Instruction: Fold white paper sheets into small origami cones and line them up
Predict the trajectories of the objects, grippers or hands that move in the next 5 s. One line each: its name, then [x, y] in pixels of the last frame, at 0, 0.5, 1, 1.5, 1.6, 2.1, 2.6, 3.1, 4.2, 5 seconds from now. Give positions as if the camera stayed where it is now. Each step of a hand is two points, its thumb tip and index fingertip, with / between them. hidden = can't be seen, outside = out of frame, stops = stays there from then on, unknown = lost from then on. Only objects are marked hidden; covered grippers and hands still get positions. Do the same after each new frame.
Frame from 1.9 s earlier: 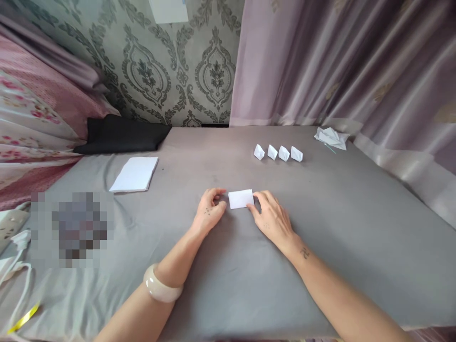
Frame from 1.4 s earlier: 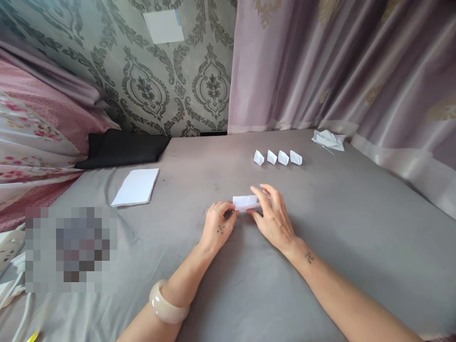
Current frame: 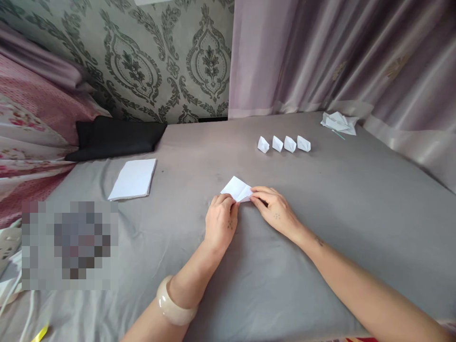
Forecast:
left hand: [236, 203]/[239, 206] [233, 200]/[236, 202] [234, 199]/[236, 202] [235, 199]/[234, 204] [235, 199]/[234, 204] [235, 199]/[233, 203] [233, 199]/[239, 195] [235, 199]/[244, 195] [227, 191]/[226, 194] [237, 220]/[242, 209]
right hand: [254, 198]/[248, 200] [252, 194]/[251, 198] [251, 192]/[253, 198] [250, 193]/[253, 197] [250, 193]/[252, 196] [250, 193]/[253, 195] [250, 193]/[253, 195] [262, 192]/[262, 191] [249, 204]/[247, 196] [261, 206]/[243, 204]

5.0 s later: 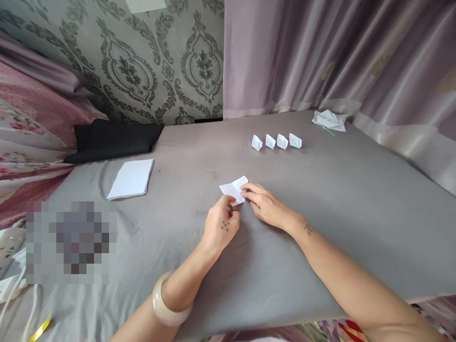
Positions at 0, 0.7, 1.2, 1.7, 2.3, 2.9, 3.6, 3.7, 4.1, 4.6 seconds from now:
left hand: [231, 214]/[236, 203] [238, 201]/[241, 204] [236, 193]/[237, 196] [236, 193]/[236, 197] [236, 192]/[230, 195] [233, 190]/[230, 195] [232, 190]/[230, 194] [233, 190]/[230, 194] [233, 193]/[235, 193] [252, 225]/[242, 198]
right hand: [254, 200]/[237, 199] [257, 202]/[244, 208] [258, 203]/[246, 209] [262, 201]/[243, 204] [257, 201]/[242, 206] [254, 201]/[243, 207] [254, 201]/[244, 208] [255, 201]/[244, 209] [255, 202]/[243, 206] [255, 202]/[239, 203]

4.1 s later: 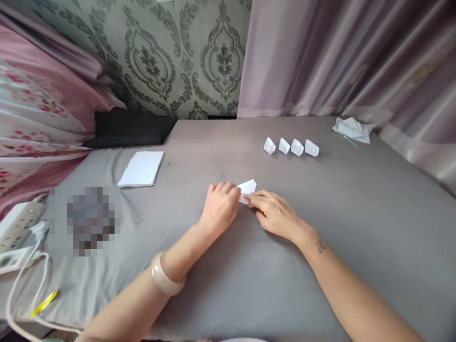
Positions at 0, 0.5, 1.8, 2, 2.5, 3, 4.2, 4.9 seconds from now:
left hand: [240, 196]/[241, 196] [255, 232]/[248, 202] [240, 199]/[241, 203] [239, 198]/[238, 191] [238, 200]/[236, 186] [238, 199]/[236, 185] [232, 191]/[236, 194] [230, 196]/[234, 198]
right hand: [261, 208]/[249, 210] [261, 208]/[244, 207] [254, 204]/[244, 203] [252, 195]/[251, 196] [251, 194]/[254, 181] [251, 194]/[250, 182] [248, 194]/[240, 194] [252, 199]/[245, 198]

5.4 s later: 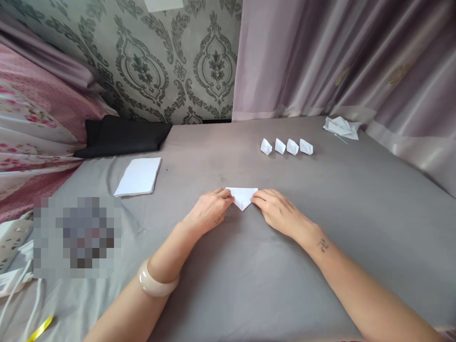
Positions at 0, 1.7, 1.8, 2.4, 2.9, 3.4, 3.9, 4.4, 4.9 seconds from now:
left hand: [225, 204]/[233, 206] [236, 198]/[235, 192] [238, 199]/[238, 190] [233, 195]/[236, 196] [234, 203]/[234, 207] [231, 198]/[229, 201] [230, 197]/[226, 203] stops
right hand: [262, 203]/[251, 206] [254, 198]/[249, 182] [254, 199]/[250, 182] [259, 193]/[251, 196] [256, 202]/[252, 206] [253, 196]/[255, 203] [255, 197]/[261, 206] stops

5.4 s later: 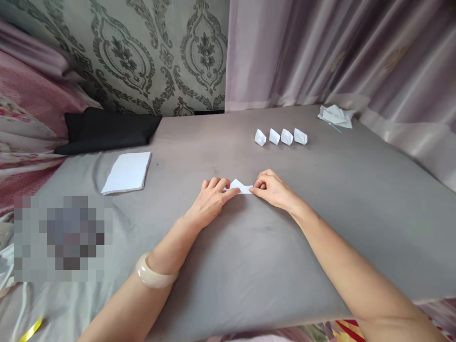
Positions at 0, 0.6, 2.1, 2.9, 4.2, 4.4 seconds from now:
folded white paper sheet: [239, 187] [235, 187] [239, 174] [243, 192] [240, 181] [239, 179]
left hand: [221, 194]/[240, 189] [223, 191]/[229, 184] [233, 183]/[232, 187] [238, 186]/[241, 184] [234, 184]/[241, 179] [233, 184]/[240, 177]
right hand: [252, 188]/[257, 192] [240, 201]/[232, 192] [263, 177]/[256, 174] [245, 192]/[242, 196] [252, 200]/[238, 187] [250, 200]/[237, 183]

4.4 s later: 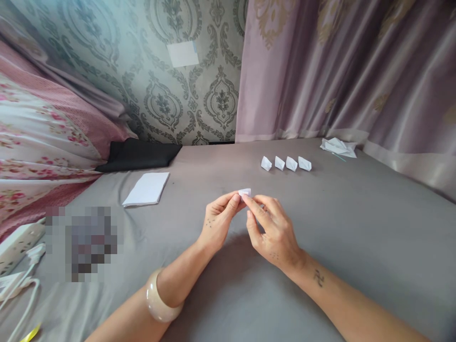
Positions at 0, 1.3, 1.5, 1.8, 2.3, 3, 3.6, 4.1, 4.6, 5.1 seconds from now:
folded white paper sheet: [244, 194] [246, 215] [243, 223] [243, 227] [243, 228] [245, 229] [253, 213] [252, 214] [249, 216] [250, 220]
left hand: [239, 198]/[245, 192] [240, 200]/[248, 196] [240, 204]/[247, 200] [240, 206]/[244, 199] [241, 208]/[242, 205] [243, 207]/[243, 201] [250, 206]/[251, 203] [249, 204]/[251, 203] [242, 199]/[245, 200] [246, 203]/[247, 204]
right hand: [254, 215]/[242, 195] [249, 205]/[248, 209] [245, 209]/[245, 212] [244, 211]/[245, 215] [246, 211]/[247, 216] [248, 212]/[246, 216] [254, 202]/[250, 207] [254, 203]/[250, 211] [248, 205]/[245, 204] [248, 205]/[247, 203]

